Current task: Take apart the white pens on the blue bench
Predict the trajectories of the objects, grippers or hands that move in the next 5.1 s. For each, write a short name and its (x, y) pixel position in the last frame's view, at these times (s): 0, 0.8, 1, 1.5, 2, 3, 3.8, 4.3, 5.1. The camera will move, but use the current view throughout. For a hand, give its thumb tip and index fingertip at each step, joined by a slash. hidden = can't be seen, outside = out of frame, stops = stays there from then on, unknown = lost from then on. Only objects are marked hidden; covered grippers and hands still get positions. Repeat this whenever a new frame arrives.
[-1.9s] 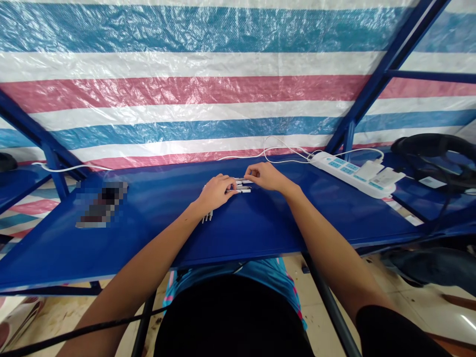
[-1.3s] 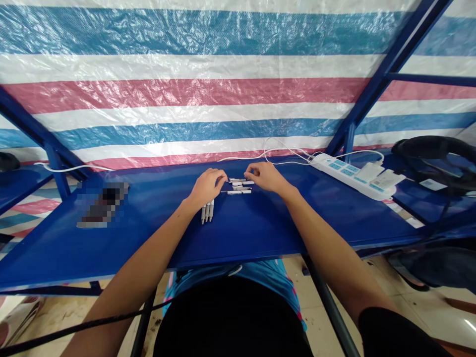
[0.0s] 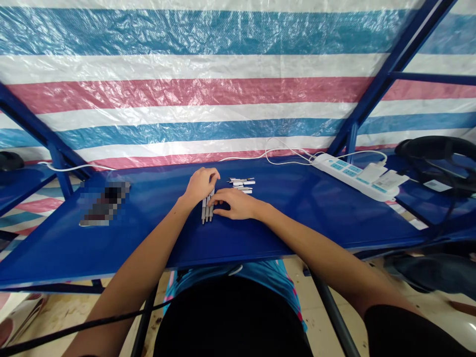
white pen with grey grip: (212, 206) (212, 202) (212, 203) (220, 186) (224, 174) (224, 175) (223, 181) (224, 178) (220, 176)
white pen barrel with refill: (246, 191) (246, 191) (246, 191) (246, 191) (246, 191) (246, 191) (246, 191) (246, 191) (235, 192)
left hand: (214, 176)/(219, 181) (211, 175)/(216, 179) (211, 174)/(216, 179) (216, 170)/(217, 177) (223, 175)/(222, 178) (225, 175)/(224, 178) (226, 183)/(227, 183) (223, 181)/(223, 182) (220, 179)/(221, 182)
right hand: (214, 212)/(208, 211) (216, 211)/(211, 208) (217, 209)/(211, 206) (223, 189)/(218, 185) (231, 176)/(228, 176) (234, 172)/(238, 180) (243, 179)/(245, 187) (245, 175)/(249, 182) (240, 192)/(241, 192)

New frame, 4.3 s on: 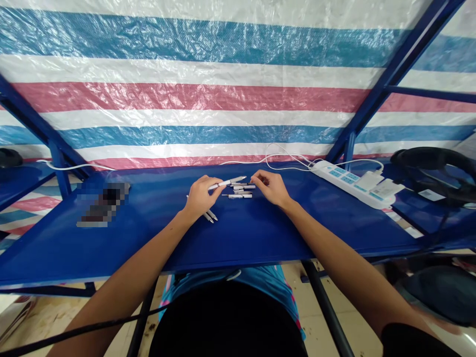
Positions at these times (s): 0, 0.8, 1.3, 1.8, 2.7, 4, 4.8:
white pen with grey grip: (227, 182) (224, 180) (224, 181) (222, 180) (226, 189) stops
left hand: (224, 184)/(225, 185) (221, 182)/(222, 185) (223, 183)/(222, 187) (220, 182)/(221, 186) (225, 187)/(227, 189) (223, 194)/(222, 201) (227, 192)/(227, 196)
right hand: (247, 179)/(250, 187) (241, 196)/(242, 196) (241, 192)/(241, 193) (241, 191)/(241, 192) (237, 187)/(238, 195) (238, 192)/(239, 200) (237, 189)/(238, 195)

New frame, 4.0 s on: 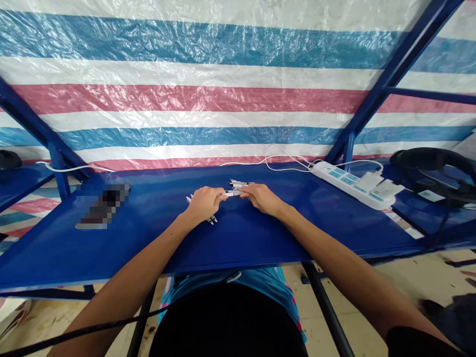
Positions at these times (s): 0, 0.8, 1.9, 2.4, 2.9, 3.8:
left hand: (223, 195)/(222, 202) (227, 193)/(227, 197) (226, 194)/(230, 194) stops

